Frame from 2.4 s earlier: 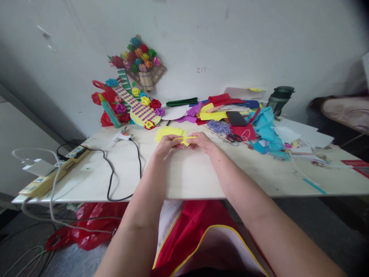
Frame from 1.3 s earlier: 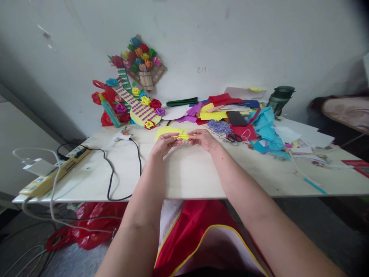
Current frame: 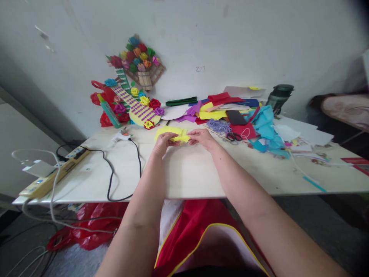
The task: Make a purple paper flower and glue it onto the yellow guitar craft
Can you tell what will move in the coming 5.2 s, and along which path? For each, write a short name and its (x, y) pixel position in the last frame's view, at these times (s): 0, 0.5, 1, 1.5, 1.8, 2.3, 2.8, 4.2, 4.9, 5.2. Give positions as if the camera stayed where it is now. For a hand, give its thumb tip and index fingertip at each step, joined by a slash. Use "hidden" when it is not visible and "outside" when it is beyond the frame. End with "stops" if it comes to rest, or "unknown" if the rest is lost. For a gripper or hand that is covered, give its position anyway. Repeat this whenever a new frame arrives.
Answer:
rolled yellow crepe paper piece: (182, 138) (183, 139) (181, 138) (183, 143) (184, 140) (184, 140) (184, 139) (198, 142) stops
left hand: (174, 135)/(177, 136) (179, 138)/(177, 138) (170, 130)/(170, 131) (187, 141)/(177, 147) (184, 138)/(176, 145) (182, 137)/(175, 146) (184, 136)/(178, 144) (198, 144)/(192, 145) stops
right hand: (187, 137)/(188, 135) (188, 136)/(187, 134) (188, 135)/(188, 133) (183, 140)/(183, 139) (191, 129)/(188, 133) (190, 137)/(188, 134) (188, 131)/(186, 139) (192, 135)/(197, 138) stops

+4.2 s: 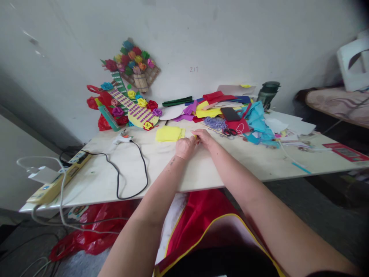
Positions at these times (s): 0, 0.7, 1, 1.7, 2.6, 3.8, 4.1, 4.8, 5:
rolled yellow crepe paper piece: (197, 139) (196, 138) (195, 139) (194, 139) (192, 136) stops
left hand: (198, 140)/(192, 142) (197, 142)/(192, 142) (196, 142)/(191, 142) (197, 143)/(189, 144) (191, 140)/(189, 142) (189, 141)/(186, 146) (190, 141)/(187, 146) (185, 134)/(183, 135) (190, 137)/(187, 137)
right hand: (191, 133)/(196, 135) (192, 133)/(195, 136) (191, 132)/(196, 137) (191, 132)/(194, 137) (191, 129)/(194, 133) (186, 137)/(188, 138) (188, 135)/(190, 137) (194, 128)/(198, 132) (187, 133)/(190, 135)

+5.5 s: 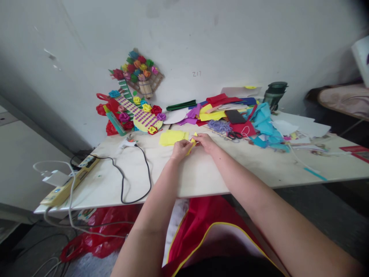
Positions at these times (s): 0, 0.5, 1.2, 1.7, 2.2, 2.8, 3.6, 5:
rolled yellow crepe paper piece: (193, 142) (193, 144) (194, 141) (193, 139) (191, 138) (193, 137) (189, 141) (195, 135)
left hand: (194, 143)/(191, 148) (195, 145)/(191, 149) (192, 142)/(188, 148) (190, 140)/(187, 146) (189, 139)/(185, 145) (192, 140)/(186, 148) (188, 137)/(186, 144) (188, 141)/(186, 145)
right hand: (191, 137)/(193, 139) (193, 136)/(196, 139) (197, 134)/(201, 138) (196, 132)/(200, 136) (189, 137)/(192, 141) (191, 137)/(196, 141) (190, 136)/(195, 140) (200, 129)/(203, 132)

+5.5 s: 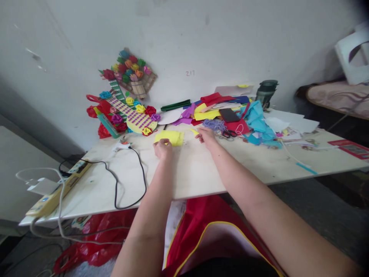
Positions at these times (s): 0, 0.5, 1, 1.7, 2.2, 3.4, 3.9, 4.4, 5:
yellow crepe paper sheet: (169, 137) (169, 137) (169, 137) (168, 138) (169, 139) (173, 135) (177, 142) (179, 144) (180, 142)
thin white stick: (155, 148) hidden hidden hidden hidden (175, 154) hidden hidden hidden
left hand: (169, 143)/(168, 141) (169, 148)/(169, 141) (170, 150)/(169, 142) (170, 150)/(170, 142) (168, 142)/(170, 140) (171, 136)/(171, 132) (157, 134)/(169, 134) (171, 137)/(172, 137) (173, 138)/(172, 141)
right hand: (198, 130)/(196, 129) (181, 150)/(177, 147) (178, 149)/(176, 147) (178, 148)/(174, 145) (181, 144)/(175, 135) (189, 127)/(183, 137) (188, 137)/(188, 138) unknown

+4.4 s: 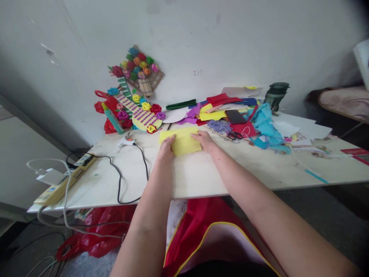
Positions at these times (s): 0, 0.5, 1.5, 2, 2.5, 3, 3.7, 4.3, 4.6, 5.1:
yellow crepe paper sheet: (184, 143) (185, 141) (190, 151) stops
left hand: (176, 136)/(176, 136) (177, 137)/(176, 140) (184, 144)/(184, 145) (184, 144)/(185, 144) (182, 143)/(184, 139) (180, 142)/(183, 141) (185, 144)/(185, 142) (184, 144)/(182, 143) stops

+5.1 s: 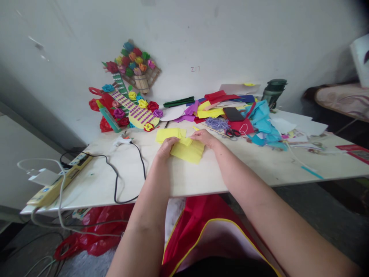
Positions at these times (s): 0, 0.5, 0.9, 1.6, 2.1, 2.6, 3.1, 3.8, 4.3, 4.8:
left hand: (180, 140)/(179, 143) (184, 142)/(183, 145) (186, 143)/(183, 146) (184, 141)/(182, 145) (186, 141)/(183, 145) (186, 141)/(182, 145) (188, 144)/(185, 146) stops
right hand: (189, 138)/(193, 140) (188, 140)/(192, 143) (188, 140)/(192, 143) (190, 142)/(185, 140) (189, 142)/(189, 142) (187, 139)/(193, 141) stops

